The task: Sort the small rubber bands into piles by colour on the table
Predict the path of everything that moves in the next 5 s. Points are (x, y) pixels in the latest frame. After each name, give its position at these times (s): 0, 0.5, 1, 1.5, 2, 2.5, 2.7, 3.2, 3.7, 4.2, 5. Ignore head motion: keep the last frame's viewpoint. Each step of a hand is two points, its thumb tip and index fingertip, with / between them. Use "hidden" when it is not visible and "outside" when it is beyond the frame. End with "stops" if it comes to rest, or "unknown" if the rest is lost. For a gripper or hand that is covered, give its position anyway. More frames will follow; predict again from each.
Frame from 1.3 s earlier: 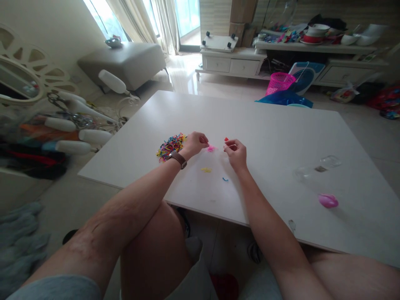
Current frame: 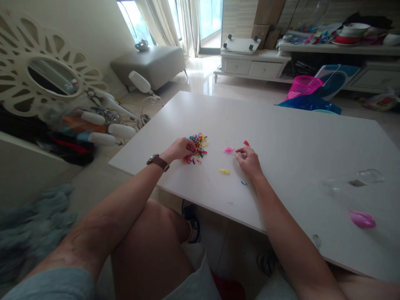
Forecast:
left hand: (193, 154)/(196, 152) (194, 146)/(192, 146) (192, 149)/(191, 148) (193, 147)/(191, 149) (194, 147)/(192, 148) (194, 147)/(194, 148) (193, 145)/(192, 145) (197, 145)/(194, 144) (217, 156)/(215, 151) (225, 156)/(223, 155) (236, 149)/(231, 147)
right hand: (237, 155)/(235, 153) (237, 155)/(235, 154) (237, 155)/(235, 155) (237, 155)/(235, 156) (236, 155)/(235, 156) (236, 155)/(235, 155) (237, 155)/(235, 155) (237, 154)/(235, 155) (224, 157)/(222, 152) (244, 146)/(242, 147) (246, 141)/(245, 143)

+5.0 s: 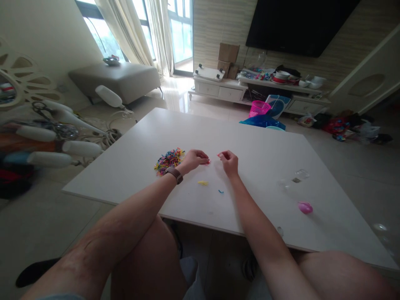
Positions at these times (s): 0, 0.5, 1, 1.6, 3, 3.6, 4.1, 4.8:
red rubber band: hidden (211, 160) (210, 163) (219, 156) (223, 157) hidden hidden hidden
yellow rubber band: hidden hidden hidden hidden hidden hidden (178, 159) (200, 165)
left hand: (213, 162)/(208, 160) (213, 161)/(207, 160) (213, 164)/(210, 161) (210, 160)/(206, 157) (170, 157)/(169, 156) (176, 166)/(177, 166) (179, 161)/(177, 161) (199, 168)/(200, 166)
right hand: (220, 154)/(220, 156) (213, 161)/(214, 160) (209, 162)/(209, 162) (219, 156)/(218, 156) (223, 157)/(224, 155) (223, 158)/(222, 156) (220, 158)/(218, 157) (203, 166)/(201, 168)

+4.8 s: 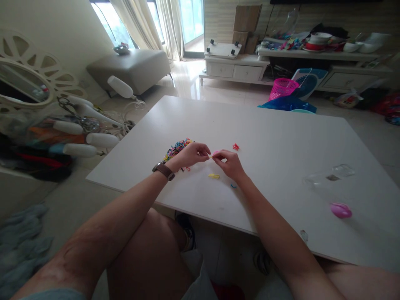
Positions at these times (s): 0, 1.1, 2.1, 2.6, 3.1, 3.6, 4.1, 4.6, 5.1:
yellow rubber band: (210, 156) (213, 174) (213, 176) (213, 176) hidden hidden hidden hidden hidden
left hand: (210, 159)/(210, 157) (207, 162)/(208, 159) (206, 156)/(205, 155) (188, 153)/(188, 152) (188, 162)/(189, 161) (190, 159)/(190, 158) (190, 162)/(192, 161) (189, 155)/(190, 155) (190, 153)/(189, 153)
right hand: (213, 158)/(212, 160) (215, 171)/(214, 168) (220, 155)/(220, 158) stops

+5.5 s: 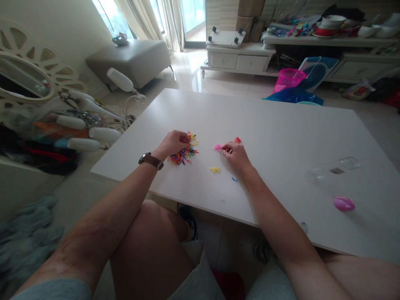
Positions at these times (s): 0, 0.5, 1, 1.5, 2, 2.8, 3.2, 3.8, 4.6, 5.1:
left hand: (190, 145)/(190, 145) (188, 146)/(189, 145) (188, 146)/(190, 145) (189, 149)/(190, 145) (195, 152)/(196, 146) (211, 154)/(213, 148) (212, 153)/(212, 147) (213, 152)/(212, 145) (206, 145)/(205, 140) (187, 150)/(188, 147)
right hand: (221, 149)/(222, 152) (220, 150)/(221, 153) (221, 150)/(221, 153) (220, 150)/(221, 153) (219, 151)/(219, 153) (239, 138)/(239, 139) (225, 143)/(227, 145) (213, 154)/(212, 150) (221, 147)/(224, 144) (236, 144)/(237, 141)

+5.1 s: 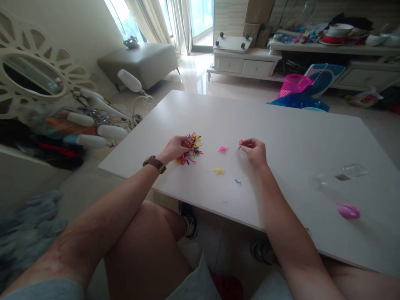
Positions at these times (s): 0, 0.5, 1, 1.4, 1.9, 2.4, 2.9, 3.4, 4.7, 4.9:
black rubber band: (239, 148) (244, 147) (248, 148) (249, 155) (244, 157) (248, 160) (249, 163) stops
left hand: (191, 151)/(192, 147) (197, 151)/(199, 148) (197, 149)/(195, 145) (196, 149)/(194, 145) (197, 149)/(196, 145) (200, 151)/(199, 146) (204, 155)/(203, 150) (219, 160)/(219, 153) (201, 153)/(204, 152) (203, 152)/(206, 150)
right hand: (240, 146)/(241, 144) (246, 145)/(248, 141) (250, 147)/(250, 142) (250, 154)/(248, 149) (248, 156)/(244, 153) (246, 158)/(245, 158) (246, 156)/(247, 155) (218, 158)/(218, 156) (245, 156)/(244, 157) (238, 154)/(237, 155)

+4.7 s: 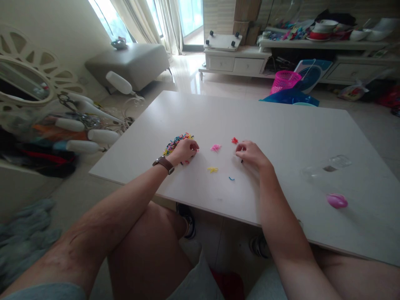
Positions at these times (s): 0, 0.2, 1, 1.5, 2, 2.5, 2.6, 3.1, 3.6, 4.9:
blue rubber band: hidden hidden hidden hidden hidden hidden (219, 162) (232, 177) (235, 178) (238, 181)
red rubber band: hidden hidden (206, 152) (208, 154) (236, 142) stops
left hand: (195, 153)/(198, 151) (197, 151)/(200, 149) (204, 154)/(207, 149) (207, 155)/(209, 150) (205, 155)/(208, 150) (214, 160)/(215, 155) (218, 165)/(220, 160) (229, 180)/(236, 178) (230, 179)/(237, 180) (189, 152)/(189, 150)
right hand: (238, 153)/(237, 154) (232, 152)/(231, 153) (213, 160)/(206, 155) (211, 162)/(205, 157) (237, 146)/(234, 140) (239, 141)/(238, 141) stops

